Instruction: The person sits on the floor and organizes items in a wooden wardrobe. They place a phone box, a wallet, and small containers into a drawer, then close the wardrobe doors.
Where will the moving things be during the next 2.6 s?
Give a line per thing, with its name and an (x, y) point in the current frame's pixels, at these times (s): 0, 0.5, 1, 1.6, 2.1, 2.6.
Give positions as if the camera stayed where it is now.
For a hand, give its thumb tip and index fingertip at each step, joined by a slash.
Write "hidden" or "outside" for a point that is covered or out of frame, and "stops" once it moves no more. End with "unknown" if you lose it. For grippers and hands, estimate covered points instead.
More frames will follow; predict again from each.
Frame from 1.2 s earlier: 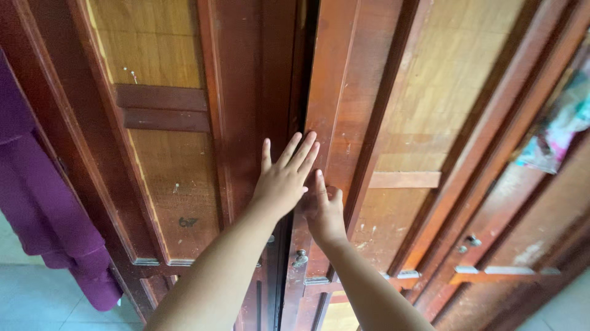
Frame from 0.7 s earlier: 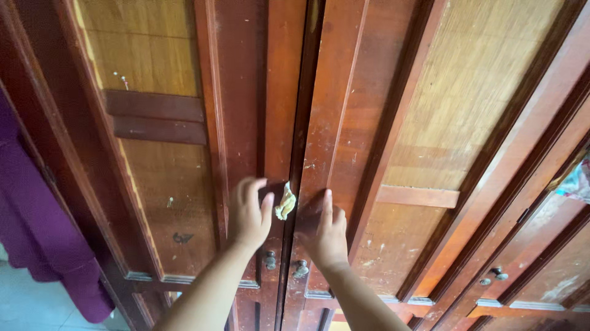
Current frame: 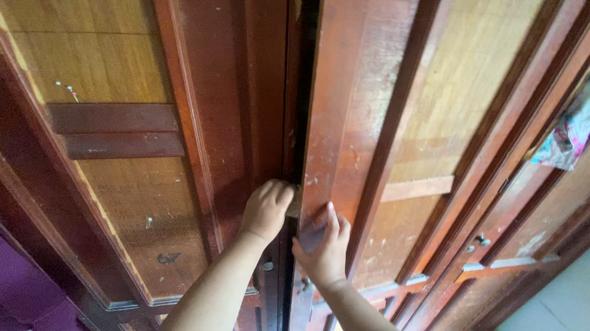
reddish wooden wardrobe door with light panels: (380, 191) (376, 193) (372, 190) (384, 200) (388, 203) (398, 213)
left hand: (286, 193)/(291, 187) (315, 214)/(316, 189) (319, 205)/(336, 177) (336, 211)/(347, 180) (335, 209)/(352, 179) (346, 221)/(361, 190)
right hand: (297, 241)/(336, 205) (302, 235)/(326, 204) (298, 249)/(320, 203) (305, 242)/(324, 208) (306, 240)/(328, 207) (309, 245)/(335, 214)

